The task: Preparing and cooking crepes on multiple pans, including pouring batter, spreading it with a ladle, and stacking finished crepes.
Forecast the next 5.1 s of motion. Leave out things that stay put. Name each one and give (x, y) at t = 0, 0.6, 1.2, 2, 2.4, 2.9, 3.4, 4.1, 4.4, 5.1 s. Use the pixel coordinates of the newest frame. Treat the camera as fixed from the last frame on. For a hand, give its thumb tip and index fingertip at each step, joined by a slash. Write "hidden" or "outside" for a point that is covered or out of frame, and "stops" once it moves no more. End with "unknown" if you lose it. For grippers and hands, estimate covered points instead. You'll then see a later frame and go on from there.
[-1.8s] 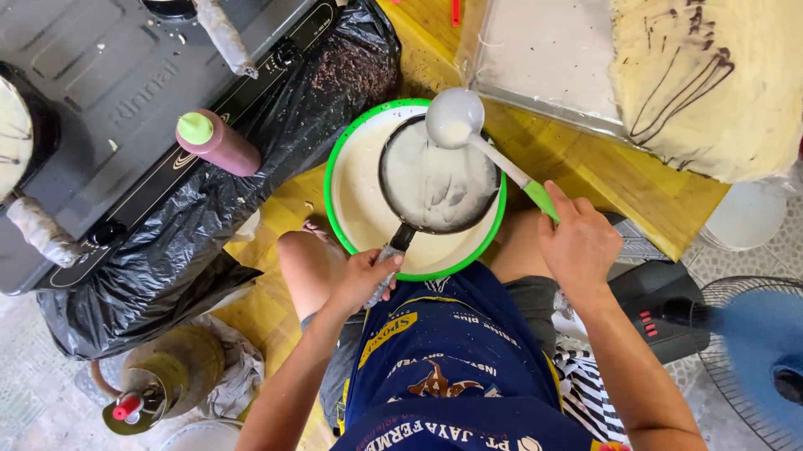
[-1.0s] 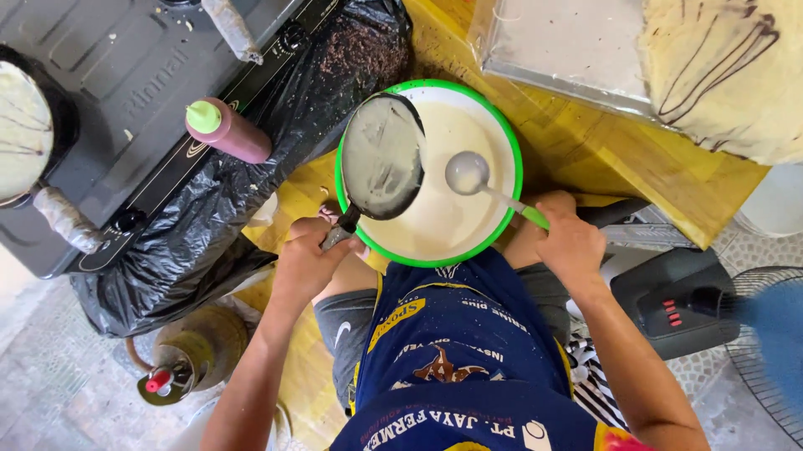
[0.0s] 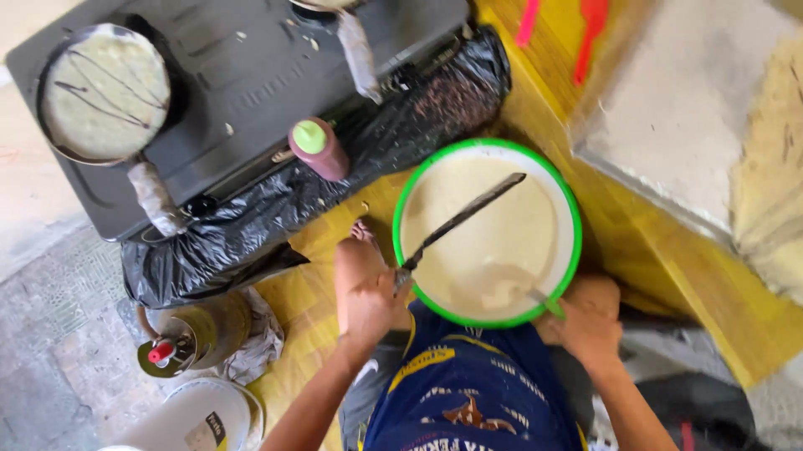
small black frying pan with wrapped handle: (470, 210) (423, 89) outside (360, 73) stops
small black frying pan with wrapped handle: (326, 4) outside (696, 81) outside outside (197, 206) (324, 247) (519, 245) (475, 217) (300, 239)
ladle with green handle: (533, 294) (552, 312) (552, 312) (552, 312) (552, 312) (552, 312) (552, 312) (552, 312) (552, 312) (549, 302)
chocolate squeeze bottle with green cap: (320, 149) (320, 149) (320, 149) (320, 149) (320, 149) (320, 149) (444, 208) (607, 291) (583, 257) (331, 141)
thin crepe with chocolate lines: hidden outside (698, 78) outside hidden hidden hidden hidden hidden hidden
left hand: (422, 288)/(398, 277) (406, 195)/(409, 211) (359, 28)/(374, 43) (366, 269)/(381, 295) (508, 282)/(508, 269) (318, 331)/(318, 330) (350, 364)/(348, 382) (474, 339)/(459, 335) (437, 328)/(430, 336) (340, 349)/(337, 356)
right hand: (556, 307)/(556, 300) outside (728, 218)/(687, 190) outside outside (365, 198)/(383, 172) (421, 226)/(455, 179) (572, 312)/(601, 274) (542, 260)/(578, 215) (377, 190)/(398, 141)

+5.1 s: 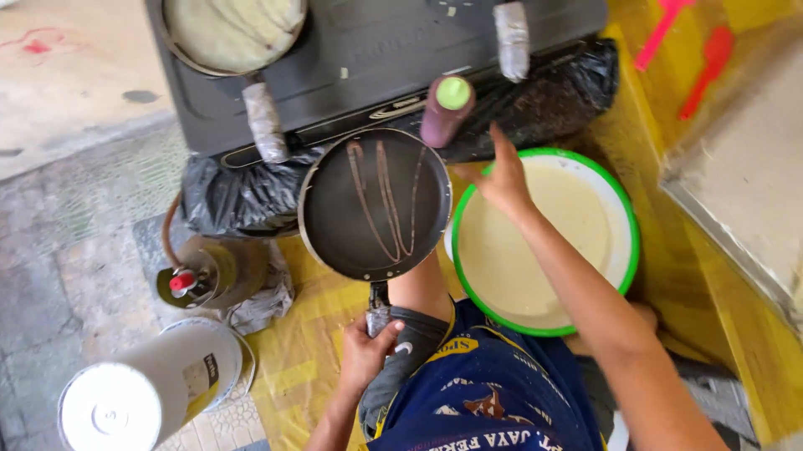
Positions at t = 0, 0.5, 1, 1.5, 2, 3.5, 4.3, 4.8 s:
small black frying pan with wrapped handle: (375, 204) (525, 224) (557, 220) (558, 204) (552, 191) (643, 251) (653, 271) (631, 263)
ladle with green handle: (591, 325) (589, 317) (631, 288) (605, 248) (619, 232) (638, 278) (587, 312) (567, 317)
left hand: (398, 322)/(392, 329) (460, 298)/(439, 314) (468, 266)/(436, 264) (483, 247)/(466, 269) (484, 270)/(482, 289) (530, 300)/(510, 314) (495, 292)/(482, 289) (500, 294)/(483, 291)
right hand: (464, 174)/(499, 131) (614, 325)/(616, 329) (704, 348)/(703, 336) (675, 326)/(675, 294) (703, 325)/(706, 295) (699, 368)/(719, 346) (636, 353)/(632, 365) (600, 344)/(593, 346)

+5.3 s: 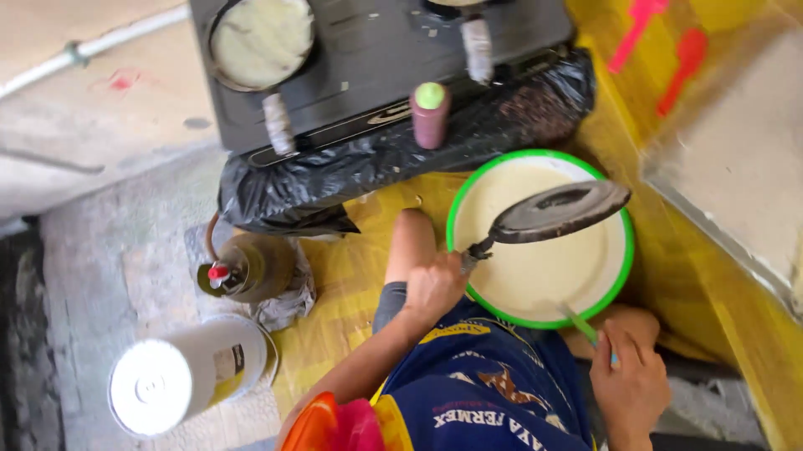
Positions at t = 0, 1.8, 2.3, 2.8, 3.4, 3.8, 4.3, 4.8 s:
small black frying pan with wrapped handle: (560, 212) (272, 32) hidden hidden (249, 61) stops
small black frying pan with wrapped handle: (261, 40) (691, 144) outside outside (423, 101) (352, 195) (502, 246) (524, 224)
ladle with green handle: (582, 327) (597, 334) stops
chocolate squeeze bottle with green cap: (430, 115) (430, 115) (430, 115) (430, 115) (437, 117) (441, 119) (549, 261) (618, 318)
thin crepe with chocolate lines: (261, 40) (686, 149) outside stops
thin crepe with chocolate lines: hidden (278, 28) hidden hidden (260, 51) stops
left hand: (469, 265)/(453, 262) (265, 101)/(293, 111) unknown
right hand: (605, 336)/(611, 325) (721, 292)/(671, 251) outside outside (475, 240)/(467, 222) (408, 140)/(454, 102) (543, 285)/(557, 246) (584, 319)/(602, 274)

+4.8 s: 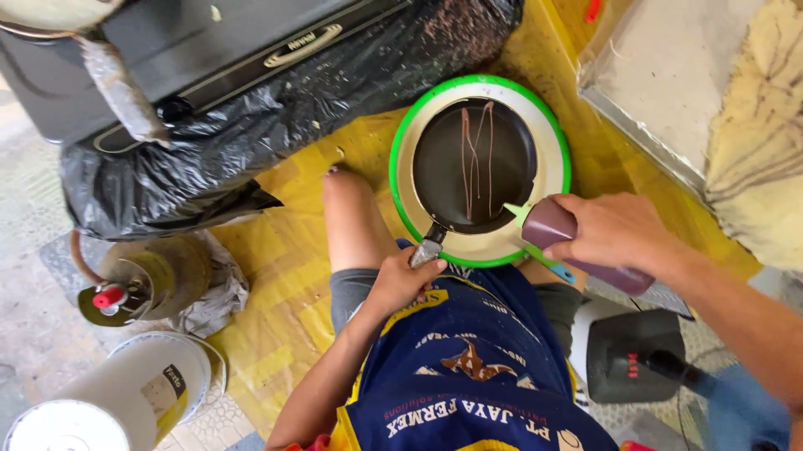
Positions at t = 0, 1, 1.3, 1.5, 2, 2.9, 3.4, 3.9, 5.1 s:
small black frying pan with wrapped handle: (474, 165) outside outside outside hidden hidden hidden hidden outside
chocolate squeeze bottle with green cap: (580, 244) (431, 22) (448, 37) stops
thin crepe with chocolate lines: (782, 73) (782, 73) (773, 91) (767, 103) (752, 131) outside outside outside hidden
left hand: (441, 264)/(432, 271) (235, 75)/(291, 88) (434, 198)/(421, 204) (567, 176)/(559, 178) (738, 108)/(748, 96) outside outside (760, 70)/(786, 49) (332, 62)/(334, 85)
right hand: (550, 253)/(558, 202) (412, 55)/(447, 14) (474, 103)/(475, 72) (721, 122)/(720, 123) (771, 117)/(771, 123) outside unknown

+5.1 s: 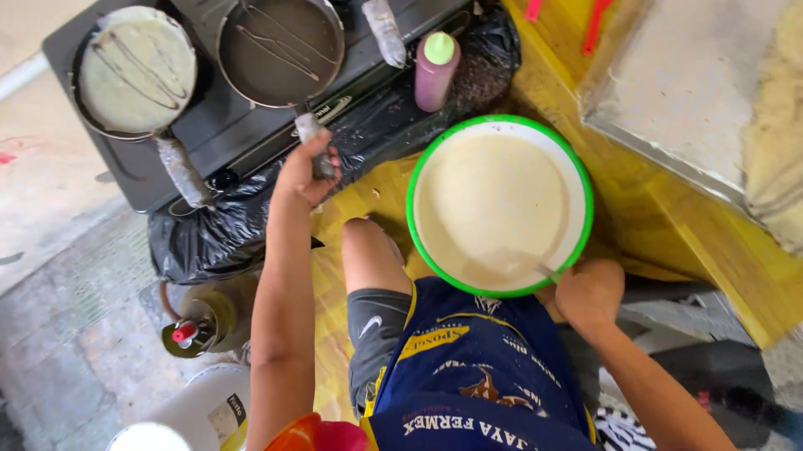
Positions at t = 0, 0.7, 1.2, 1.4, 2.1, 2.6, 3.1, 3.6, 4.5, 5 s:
small black frying pan with wrapped handle: (281, 46) (442, 212) (498, 190) (475, 173) (534, 169) (539, 223) (550, 218) (507, 201) (525, 185) (528, 202)
ladle with green handle: (550, 273) (601, 253) (568, 237) (582, 218) (565, 233) (588, 225) (620, 220) (575, 253) (530, 273) (557, 280)
left hand: (320, 123)/(327, 140) (399, 299)/(386, 315) (449, 251)/(436, 270) (439, 242)/(430, 262) (483, 253)/(476, 272) (481, 279)/(455, 296) (479, 288)/(464, 298) (442, 264)/(406, 265) (445, 259)/(410, 257) (445, 262)/(414, 258)
right hand: (566, 273)/(571, 273) (667, 293)/(671, 279) (626, 293)/(621, 269) (637, 279)/(635, 254) (640, 305)/(633, 281) (623, 284)/(637, 263) (649, 294)/(673, 274) (608, 297)/(616, 282) (561, 318)/(570, 302) (589, 321)/(582, 308)

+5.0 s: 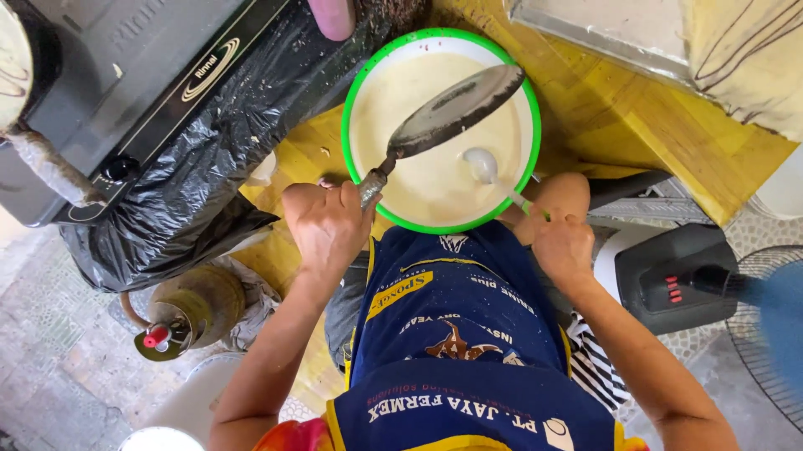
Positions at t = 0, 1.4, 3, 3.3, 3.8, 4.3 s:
small black frying pan with wrapped handle: (13, 69) outside hidden outside (209, 184) (421, 153)
small black frying pan with wrapped handle: (455, 110) (29, 77) hidden (14, 109) stops
ladle with green handle: (508, 190) (527, 222) stops
chocolate squeeze bottle with green cap: (331, 16) (331, 16) (331, 16) (331, 16) (357, 13) (483, 179)
thin crepe with chocolate lines: (11, 69) outside outside outside hidden hidden
left hand: (380, 191)/(347, 195) (84, 197)/(129, 206) (330, 248)/(336, 238) (492, 156)/(458, 102) (298, 285)/(306, 295) (406, 249)/(406, 272)
right hand: (545, 223)/(536, 212) (22, 42)/(10, 42) outside (555, 76)/(521, 111) (324, 43)/outside (469, 194)/(476, 146)

